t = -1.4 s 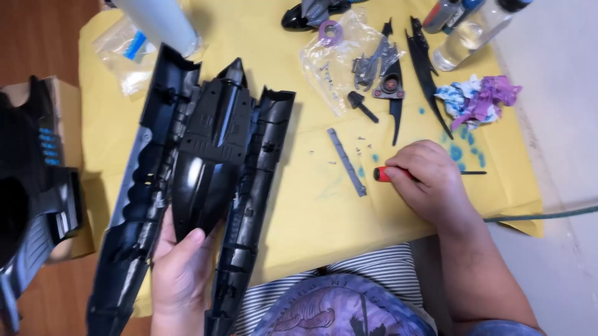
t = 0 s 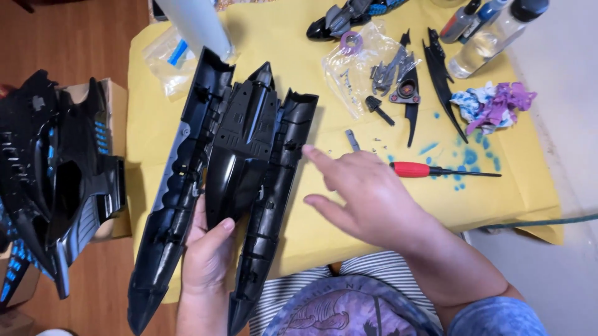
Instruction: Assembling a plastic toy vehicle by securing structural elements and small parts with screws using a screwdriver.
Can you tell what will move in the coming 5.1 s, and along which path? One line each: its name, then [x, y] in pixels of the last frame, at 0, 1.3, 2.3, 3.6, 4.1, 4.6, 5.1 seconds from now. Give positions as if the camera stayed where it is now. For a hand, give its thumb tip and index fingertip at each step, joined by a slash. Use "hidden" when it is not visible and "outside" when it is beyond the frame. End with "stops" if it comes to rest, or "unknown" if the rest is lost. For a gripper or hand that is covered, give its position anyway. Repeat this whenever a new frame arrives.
right hand: [308, 200]/[307, 150] [348, 85]/[355, 87] [328, 141]/[339, 134] [352, 131]/[353, 130] [358, 99]/[359, 102] [353, 98]/[367, 104] [366, 88]/[365, 91]

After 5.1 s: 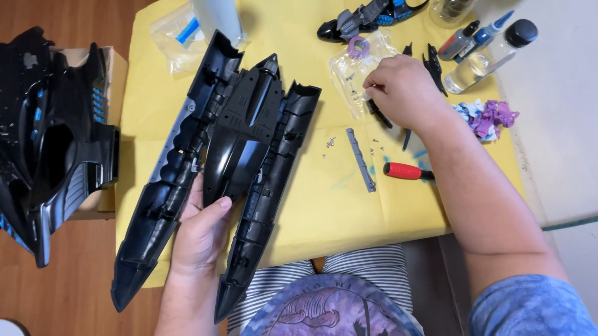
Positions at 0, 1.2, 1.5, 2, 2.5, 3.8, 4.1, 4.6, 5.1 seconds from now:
right hand: [368, 87]/[367, 91] [377, 70]/[368, 70] [362, 78]/[358, 85] [356, 92]/[362, 100] [341, 144]/[346, 140] [376, 98]/[376, 97] [326, 155]/[331, 150] [386, 122]/[387, 124] [384, 136]/[381, 138]

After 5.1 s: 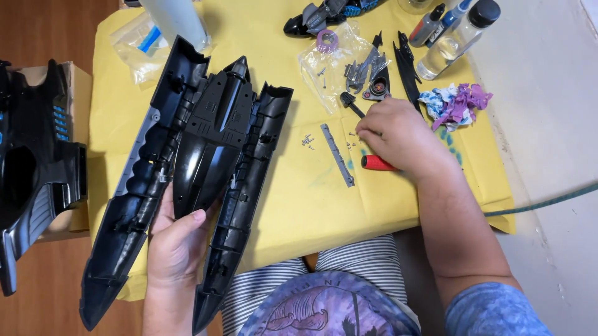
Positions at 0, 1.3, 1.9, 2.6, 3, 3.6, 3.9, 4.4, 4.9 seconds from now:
small silver screw: hidden [368, 103] [304, 113] stops
right hand: [359, 131]/[357, 134] [375, 104]/[369, 97] [307, 110]/[304, 110] [328, 67]/[331, 71] [331, 63]/[342, 75] [314, 108]/[318, 105] [330, 82]/[329, 85] [364, 74]/[360, 76] [360, 76]/[357, 77]

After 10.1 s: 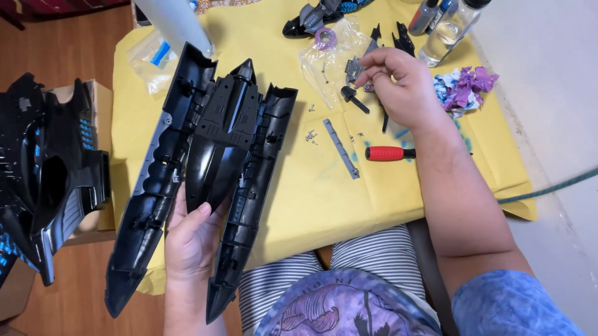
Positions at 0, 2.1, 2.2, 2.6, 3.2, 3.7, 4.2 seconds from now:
left hand: [208, 206]/[198, 163] [218, 196]/[198, 166] [218, 196]/[198, 166] [218, 196]/[197, 164] [208, 201]/[194, 163] stops

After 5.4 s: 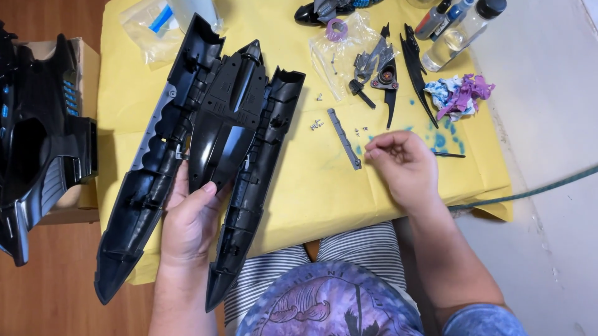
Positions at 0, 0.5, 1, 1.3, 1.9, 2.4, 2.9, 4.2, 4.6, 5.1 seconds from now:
small silver screw: [366, 154] [361, 161] [334, 152] [334, 152] [336, 150] [336, 150] [336, 150] hidden hidden hidden
small silver screw: hidden hidden hidden hidden hidden hidden [350, 46] [279, 139] stops
left hand: [218, 185]/[193, 138] [218, 183]/[195, 138] [215, 185]/[198, 140] [213, 185]/[200, 141] [216, 182]/[193, 139] [219, 184]/[202, 145] [216, 183]/[204, 139] [226, 191]/[194, 150] stops
right hand: [372, 151]/[378, 143] [371, 159]/[375, 152] [342, 150]/[338, 150] [344, 143]/[338, 147] [339, 73]/[349, 77] [358, 52]/[355, 59] [352, 46]/[351, 38] [281, 133]/[279, 136] [278, 135]/[278, 137] [275, 138]/[280, 136]

